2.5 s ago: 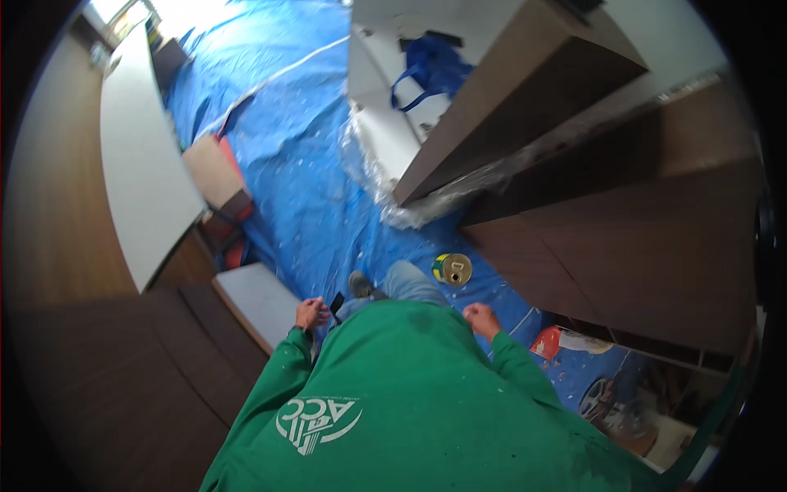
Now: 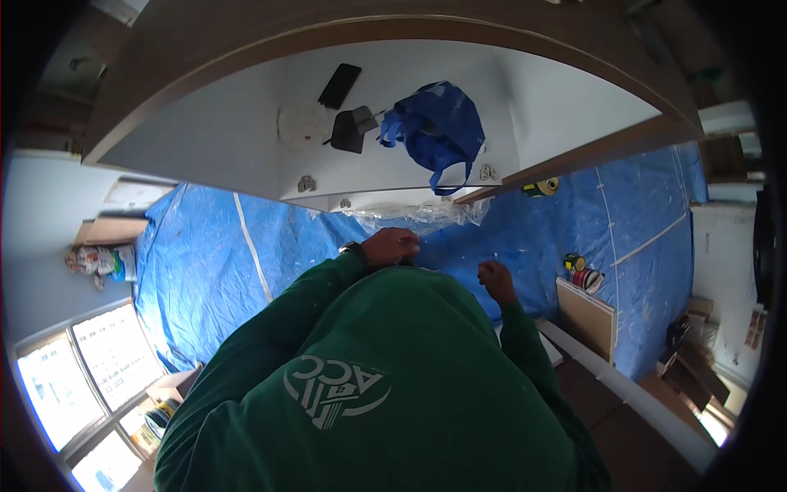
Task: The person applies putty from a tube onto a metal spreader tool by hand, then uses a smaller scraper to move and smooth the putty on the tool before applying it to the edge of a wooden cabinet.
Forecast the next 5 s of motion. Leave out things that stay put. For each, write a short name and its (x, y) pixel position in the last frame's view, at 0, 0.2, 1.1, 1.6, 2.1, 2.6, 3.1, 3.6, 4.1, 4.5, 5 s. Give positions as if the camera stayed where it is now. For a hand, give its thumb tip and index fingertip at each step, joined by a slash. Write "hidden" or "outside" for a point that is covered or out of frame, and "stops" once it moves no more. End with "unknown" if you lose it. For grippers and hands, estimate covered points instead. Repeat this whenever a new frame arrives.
large dark metal spreader: (347, 135) (347, 135) (347, 135) (349, 145) (351, 165) (351, 187) (405, 251) (491, 331) (537, 296) (589, 111) (217, 101)
small grey scraper: (364, 119) (364, 119) (359, 120) (357, 120) (350, 139) (336, 172) (400, 204) (503, 266) (564, 271) (547, 260) (530, 248)
left hand: (404, 237)/(403, 231) (389, 192)/(386, 193) (379, 122)/(367, 121) (362, 127)/(338, 107) (354, 145)/(325, 129) (331, 165)/(330, 160) (393, 206)/(398, 184) (476, 271)/(479, 245) (479, 258)/(477, 239) (517, 135)/(517, 114) (410, 125)/(402, 113)
right hand: (478, 267)/(477, 267) (481, 324)/(478, 326) (377, 383)/(377, 382) (378, 375)/(376, 374) (387, 369)/(387, 366) (406, 346)/(405, 346) (448, 252)/(459, 236) (476, 271)/(480, 256) (548, 271)/(551, 264) (535, 252)/(539, 244) (519, 214)/(529, 208)

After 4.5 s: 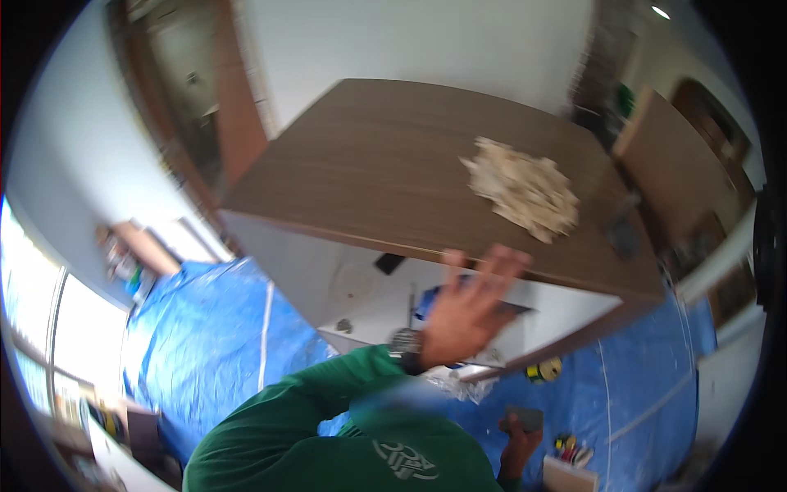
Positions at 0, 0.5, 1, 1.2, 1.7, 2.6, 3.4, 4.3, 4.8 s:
large dark metal spreader: (512, 309) (392, 275) (291, 242) (259, 265) (365, 286) (469, 400) (483, 407) (497, 435) (509, 422)
small grey scraper: (524, 419) (511, 411) (498, 403) (493, 400) (491, 452) outside (498, 425) hidden hidden
left hand: (506, 322)/(509, 308) (441, 307)/(439, 299) (289, 245)/(277, 249) (258, 241)/(253, 235) (380, 273)/(369, 262) (491, 388)/(482, 380) (509, 406)/(501, 424) (535, 431)/(526, 460) (527, 409)/(530, 429)
right hand: (516, 415)/(521, 410) (508, 385)/(518, 381) (506, 397)/(512, 388) (492, 404)/(501, 402) (481, 454)/(494, 441) (519, 481)/(508, 481) (495, 442)/(505, 430) (547, 455)/(561, 448) (517, 444)/(531, 434)

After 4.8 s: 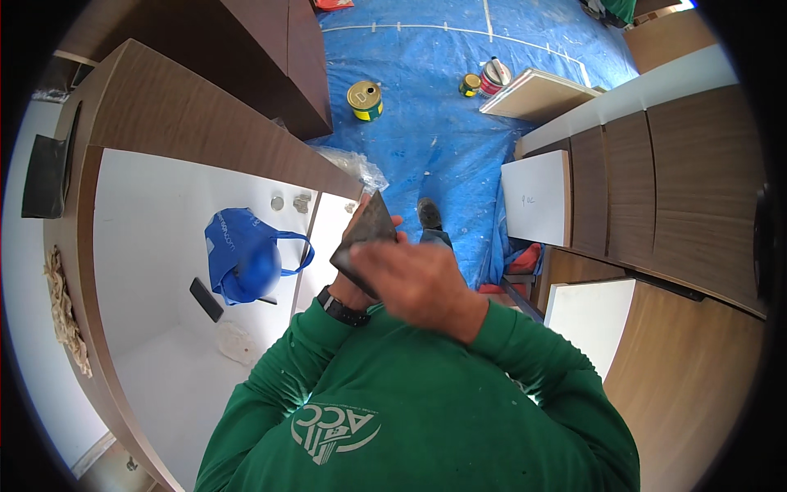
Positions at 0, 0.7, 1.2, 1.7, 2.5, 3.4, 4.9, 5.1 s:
large dark metal spreader: (366, 236) (397, 142) (473, 21) outside hidden hidden outside outside
small grey scraper: hidden (456, 155) (496, 46) outside outside outside outside outside
left hand: (348, 215)/(386, 204) (381, 100)/(377, 108) outside/(450, 2) outside outside outside/(309, 4) outside outside
right hand: (377, 276)/(363, 257) (451, 137)/(450, 151) (497, 33)/(485, 40) outside outside outside outside outside

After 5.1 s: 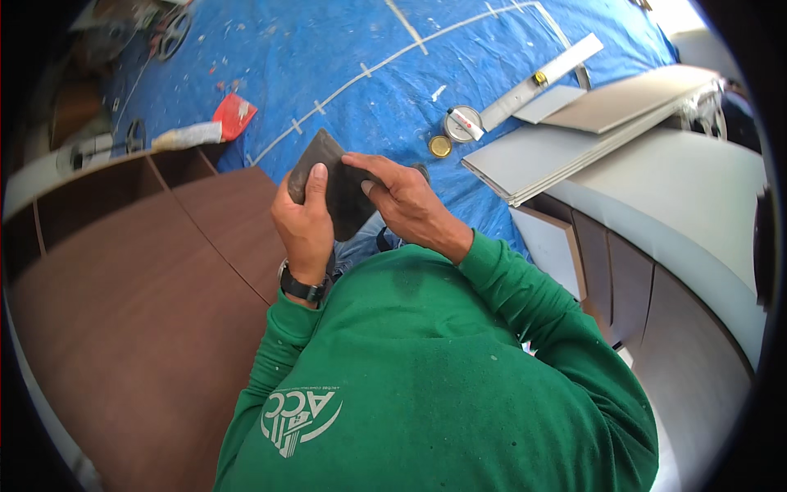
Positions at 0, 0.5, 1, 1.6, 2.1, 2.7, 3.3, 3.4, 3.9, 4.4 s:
large dark metal spreader: (334, 187) (366, 87) (318, 119) (298, 59) (419, 90) (429, 115) (442, 105) (442, 106) (429, 115) (427, 117)
small grey scraper: (359, 180) (449, 60) (329, 137) (319, 111) (447, 156) (485, 153) (486, 154) (487, 152) (475, 161) (473, 161)
white tube with red print: (466, 124) (466, 124) (466, 124) (466, 124) (466, 124) (471, 129) (470, 92) (467, 92) stops
left hand: (315, 166)/(318, 166) (403, 56)/(401, 81) (349, 116)/(326, 132) (325, 75)/(301, 75) (443, 81)/(439, 88) (451, 122)/(457, 114) (461, 99)/(454, 92) (457, 97)/(451, 90) (452, 126)/(474, 107) (444, 131)/(471, 108)
right hand: (372, 186)/(351, 154) (444, 70)/(448, 58) (326, 147)/(339, 133) (307, 105)/(305, 108) (448, 148)/(447, 151) (479, 152)/(475, 154) (480, 154)/(481, 160) (480, 150)/(479, 156) (478, 153)/(483, 162) (476, 154)/(483, 167)

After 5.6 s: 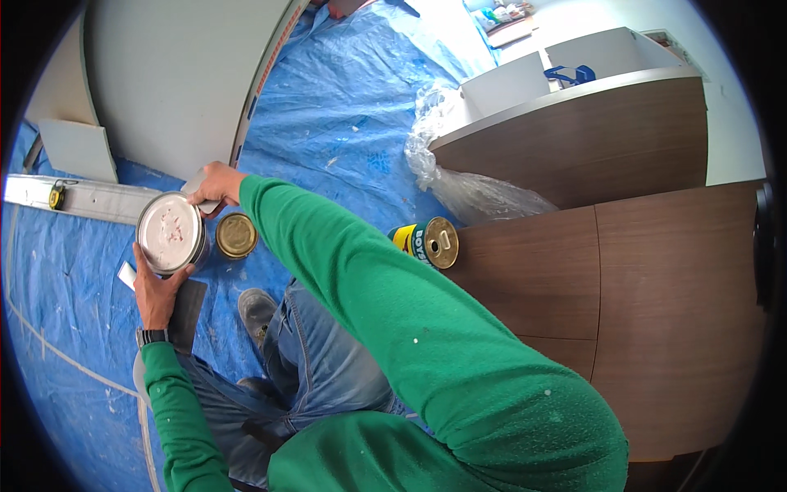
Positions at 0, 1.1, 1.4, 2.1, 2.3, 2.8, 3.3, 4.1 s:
large dark metal spreader: (187, 315) (108, 354) (128, 360) (135, 268) (125, 267) (129, 260) (126, 259) (113, 270)
small grey scraper: (200, 193) (112, 204) (162, 208) (175, 235) (168, 235) (161, 209) (123, 255) (112, 255)
round silver can lid: (168, 231) (79, 313) (122, 329) stops
left hand: (186, 269)/(134, 242) (82, 340)/(90, 338) (112, 356)/(127, 359) (107, 275)/(115, 267) (96, 276)/(104, 264) (109, 259)/(116, 250) (108, 261)/(115, 243) (95, 279)/(101, 263)
right hand: (189, 202)/(193, 189) (109, 200)/(121, 173) (164, 200)/(167, 197) (183, 235)/(184, 231) (182, 238)/(181, 236) (169, 201)/(173, 193) (153, 247)/(119, 250) (137, 239)/(109, 246)

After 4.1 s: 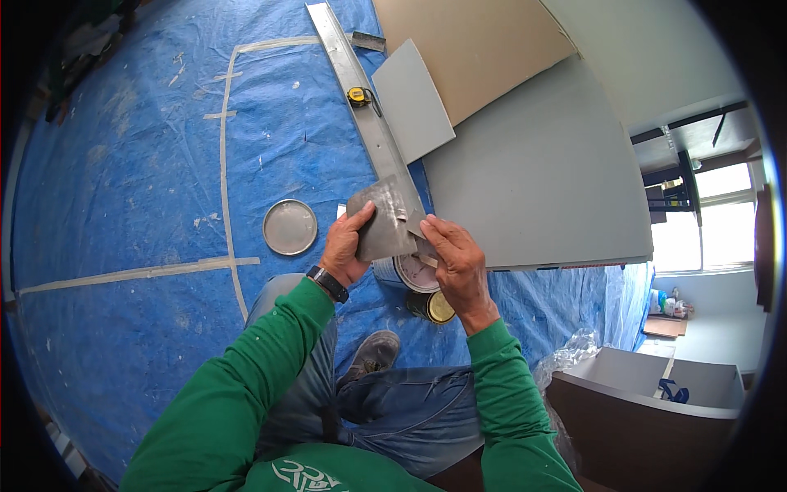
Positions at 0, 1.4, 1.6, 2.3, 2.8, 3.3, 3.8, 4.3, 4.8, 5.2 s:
large dark metal spreader: (382, 219) (402, 224) (404, 228) (434, 314) (391, 312) (348, 291) (283, 203) (251, 236) (266, 237) (260, 233)
small grey scraper: (416, 225) (432, 235) (435, 232) (517, 227) (535, 200) (516, 212) (501, 222) (501, 230) (503, 241) (501, 236)
left hand: (367, 202)/(378, 200) (385, 206)/(397, 201) (389, 208)/(404, 205) (438, 331)/(444, 313) (395, 306)/(390, 296) (343, 258)/(329, 263) (278, 183)/(275, 191) (247, 226)/(247, 234) (263, 222)/(256, 221) (258, 209)/(252, 209)
right hand: (440, 245)/(427, 222) (442, 231)/(431, 235) (443, 229)/(441, 230) (516, 230)/(512, 226) (510, 210)/(515, 204) (489, 201)/(491, 200) (489, 231)/(490, 233) (487, 241)/(491, 246) stops

